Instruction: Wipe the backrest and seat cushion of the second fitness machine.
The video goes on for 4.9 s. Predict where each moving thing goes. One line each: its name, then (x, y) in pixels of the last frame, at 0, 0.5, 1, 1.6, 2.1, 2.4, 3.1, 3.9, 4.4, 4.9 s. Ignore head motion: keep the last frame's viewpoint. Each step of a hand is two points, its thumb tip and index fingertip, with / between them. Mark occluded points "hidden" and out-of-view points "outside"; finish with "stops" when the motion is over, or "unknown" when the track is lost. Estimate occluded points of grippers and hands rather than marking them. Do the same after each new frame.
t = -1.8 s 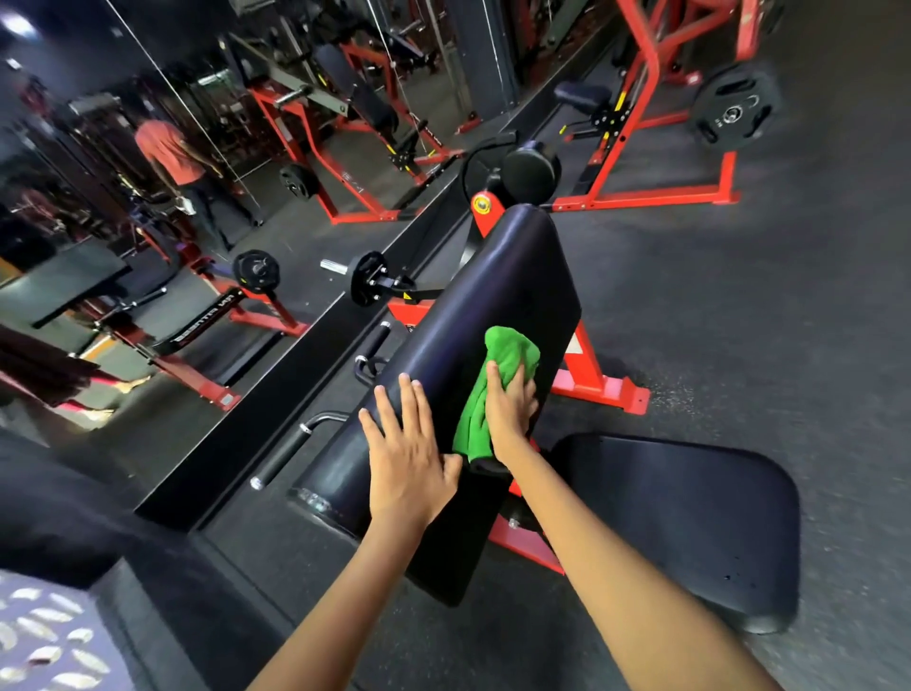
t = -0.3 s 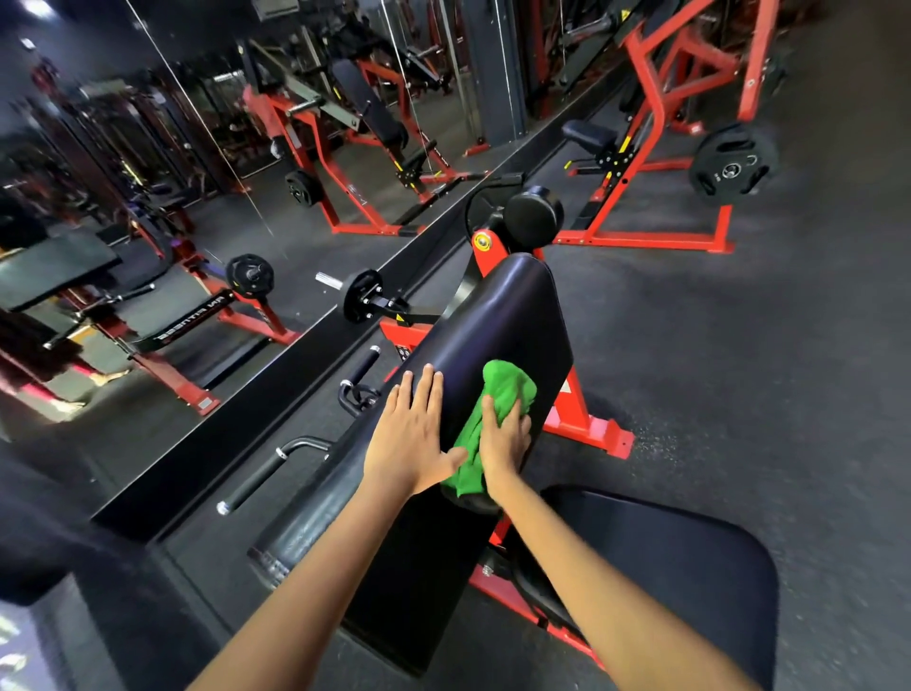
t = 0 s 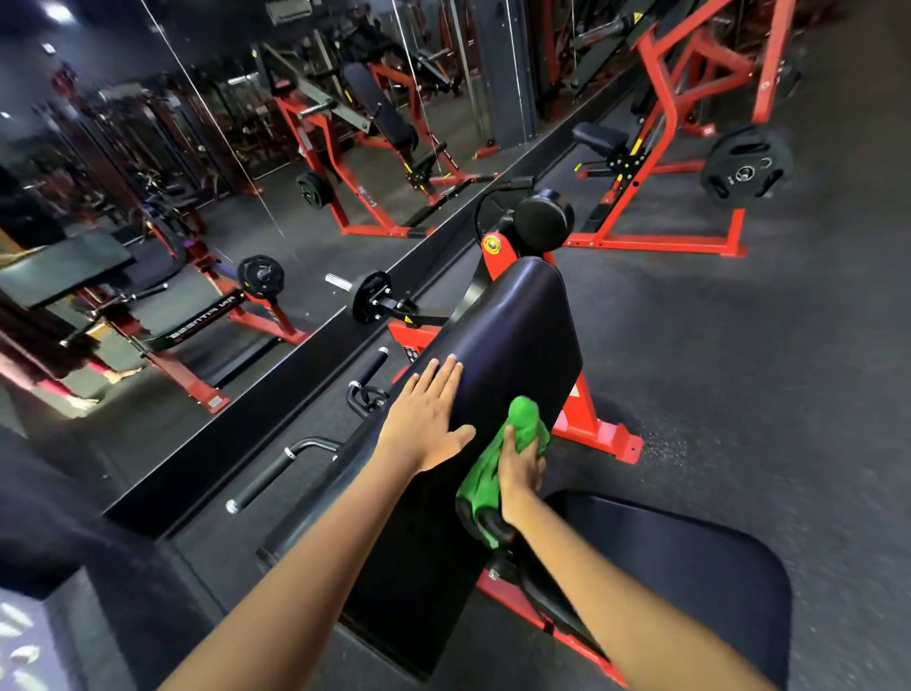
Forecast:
green cleaning cloth: (503, 467) (504, 458) (519, 439) (527, 402) (533, 397) (528, 416) (555, 402) (545, 358) (545, 336) (533, 359)
left hand: (471, 424)/(459, 357) (477, 419)/(458, 359) (525, 391)/(495, 336) (530, 382)/(493, 335) (550, 325)/(533, 295) (559, 332)/(534, 297) (530, 304)/(530, 295) (511, 309)/(525, 292) (516, 298)/(521, 277) (523, 289)/(531, 300)
right hand: (509, 428)/(533, 433) (510, 421)/(535, 423) (525, 403)/(547, 407) (532, 365)/(554, 367) (539, 359)/(558, 364) (517, 391)/(540, 384) (555, 370)/(575, 379) (540, 339)/(562, 328) (534, 314)/(557, 298) (531, 326)/(556, 319)

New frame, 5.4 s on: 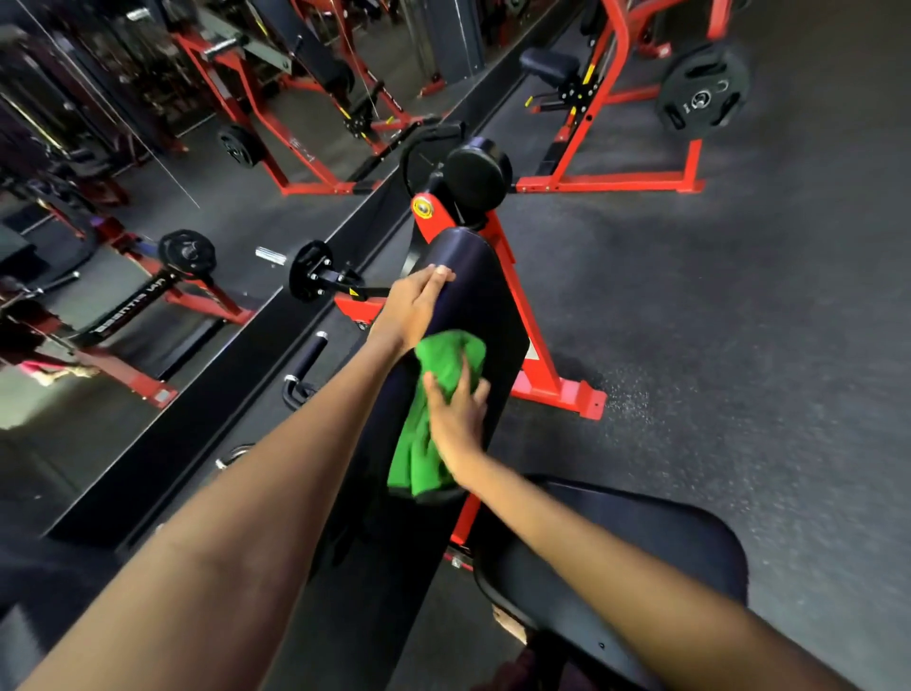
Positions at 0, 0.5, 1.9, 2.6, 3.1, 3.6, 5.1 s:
green cleaning cloth: (434, 415) (438, 414) outside (683, 626) (692, 616) (686, 598) (646, 600)
left hand: (441, 273)/(454, 288) (452, 273)/(447, 312) outside outside/(613, 688) outside (624, 661)/(581, 675) (629, 648)/outside
right hand: (425, 371)/(462, 351) (434, 377)/(463, 355) (678, 673)/(683, 644) outside/(637, 664) (659, 649)/(620, 615) (658, 636)/(617, 612) (635, 644)/(594, 649)

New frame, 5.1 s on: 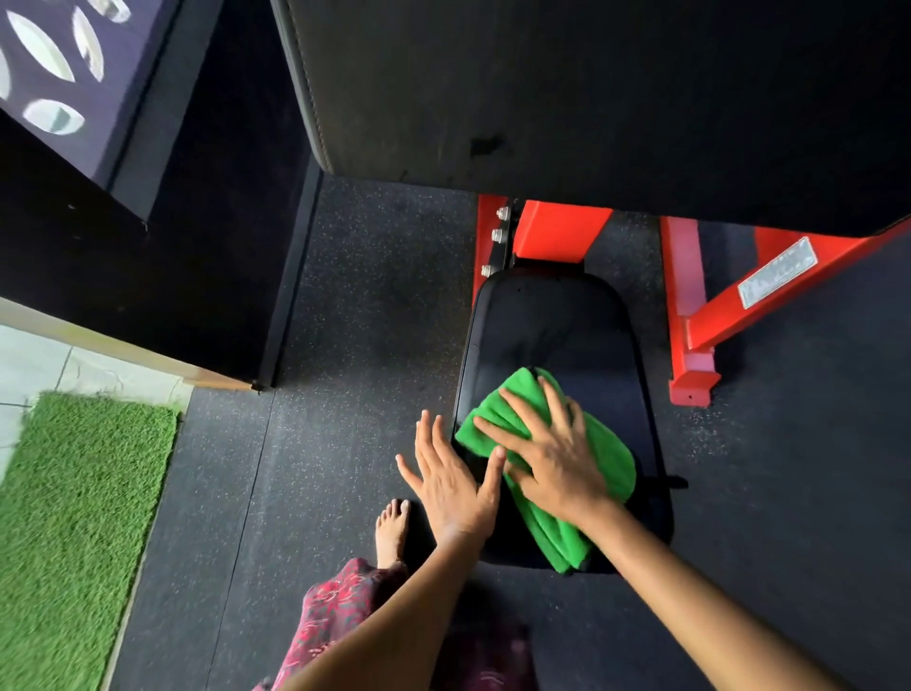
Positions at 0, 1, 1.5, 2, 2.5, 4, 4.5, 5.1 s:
green cleaning cloth: (548, 463) (532, 414) (532, 407) (530, 400) (528, 377) (554, 361) (570, 383) (595, 422)
left hand: (502, 446)/(436, 414) (519, 458)/(456, 437) stops
right hand: (499, 455)/(478, 414) (481, 431)/(457, 406) (486, 429)/(458, 400) (471, 417)/(457, 389) (468, 387)/(459, 361) (506, 352)/(497, 323) (520, 376)/(510, 344) (542, 409)/(530, 376)

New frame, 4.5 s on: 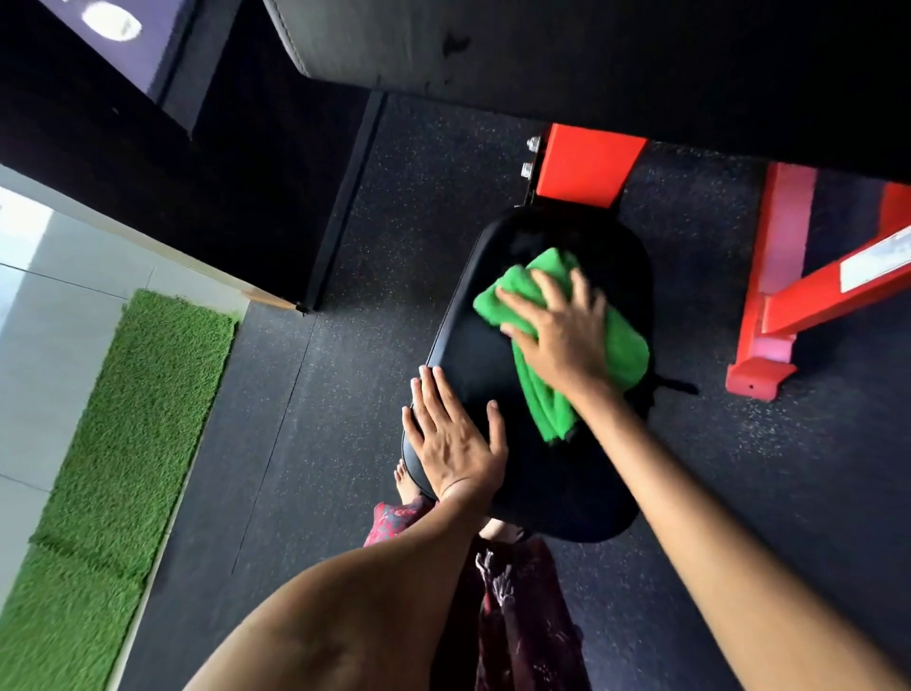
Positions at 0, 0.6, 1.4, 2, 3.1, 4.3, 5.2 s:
green cleaning cloth: (561, 339) (577, 384) (626, 397) (619, 402) (619, 440) (636, 422) (645, 405)
left hand: (485, 402)/(430, 373) (485, 402)/(430, 369) (486, 401)/(430, 370) (488, 403)/(431, 367) (501, 402)/(475, 359) (602, 364)/(576, 307) (584, 364)/(566, 325)
right hand: (507, 324)/(504, 289) (522, 361)/(518, 325) (578, 355)/(588, 321) (576, 359)/(587, 325) (579, 390)/(595, 350) (614, 375)/(625, 331) (616, 364)/(617, 320)

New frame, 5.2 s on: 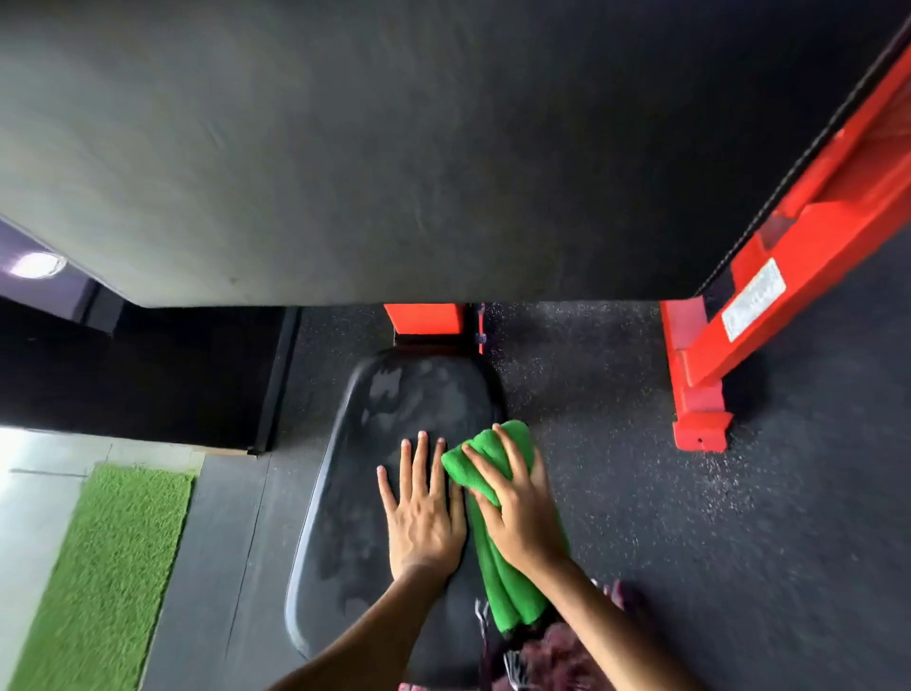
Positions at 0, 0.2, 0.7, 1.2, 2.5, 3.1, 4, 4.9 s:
green cleaning cloth: (507, 520) (496, 433) (488, 423) (484, 425) (432, 382) (415, 379) (415, 368) (389, 383)
left hand: (453, 486)/(436, 448) (456, 481)/(439, 448) (435, 460)/(405, 429) (420, 460)/(371, 434) (414, 454)/(370, 438) (415, 453)/(373, 443) (404, 470)/(370, 444) (341, 517)/(316, 517)
right hand: (475, 483)/(467, 440) (461, 410)/(453, 381) (446, 418)/(429, 384) (440, 434)/(430, 376) (386, 386)/(387, 337) (391, 389)/(381, 356) (380, 366)/(381, 333) (352, 399)/(355, 369)

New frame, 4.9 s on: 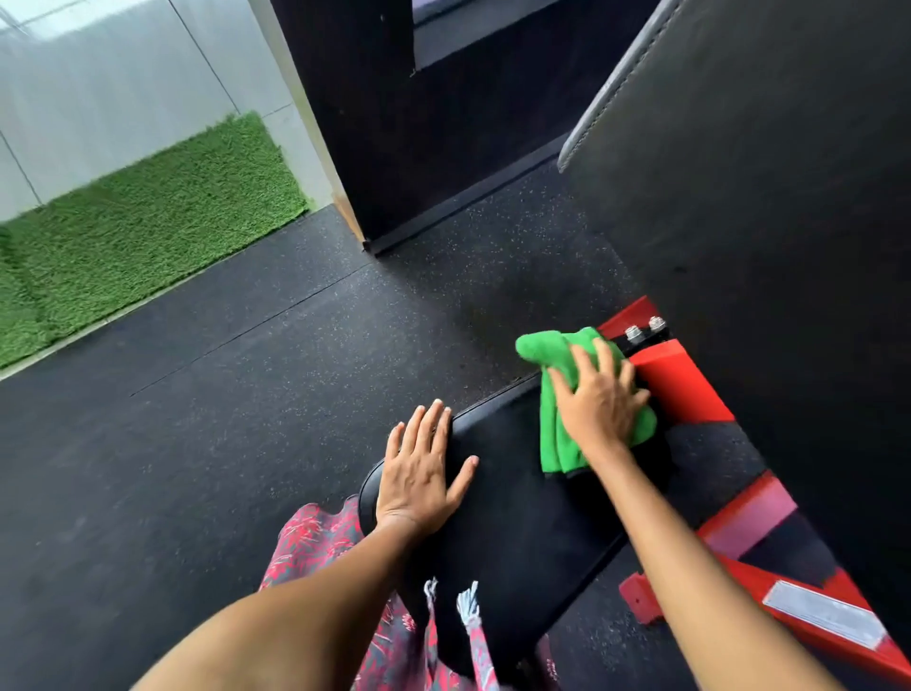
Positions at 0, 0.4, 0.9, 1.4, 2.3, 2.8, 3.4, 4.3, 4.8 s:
green cleaning cloth: (588, 399) (530, 421) (524, 426) (535, 416) (445, 465) (434, 473) (412, 482) (406, 537) (415, 559)
left hand: (467, 455)/(436, 419) (469, 455)/(439, 419) (469, 456)/(435, 418) (468, 456)/(437, 424) (410, 491)/(367, 475) (423, 523)/(365, 514) (448, 566)/(372, 563) (504, 609)/(421, 595) (568, 635)/(471, 617)
right hand: (550, 375)/(572, 353) (486, 401)/(502, 370) (479, 412)/(496, 386) (490, 399)/(499, 367) (401, 461)/(404, 416) (385, 475)/(383, 432) (366, 491)/(345, 458) (399, 597)/(380, 549) (387, 631)/(376, 562)

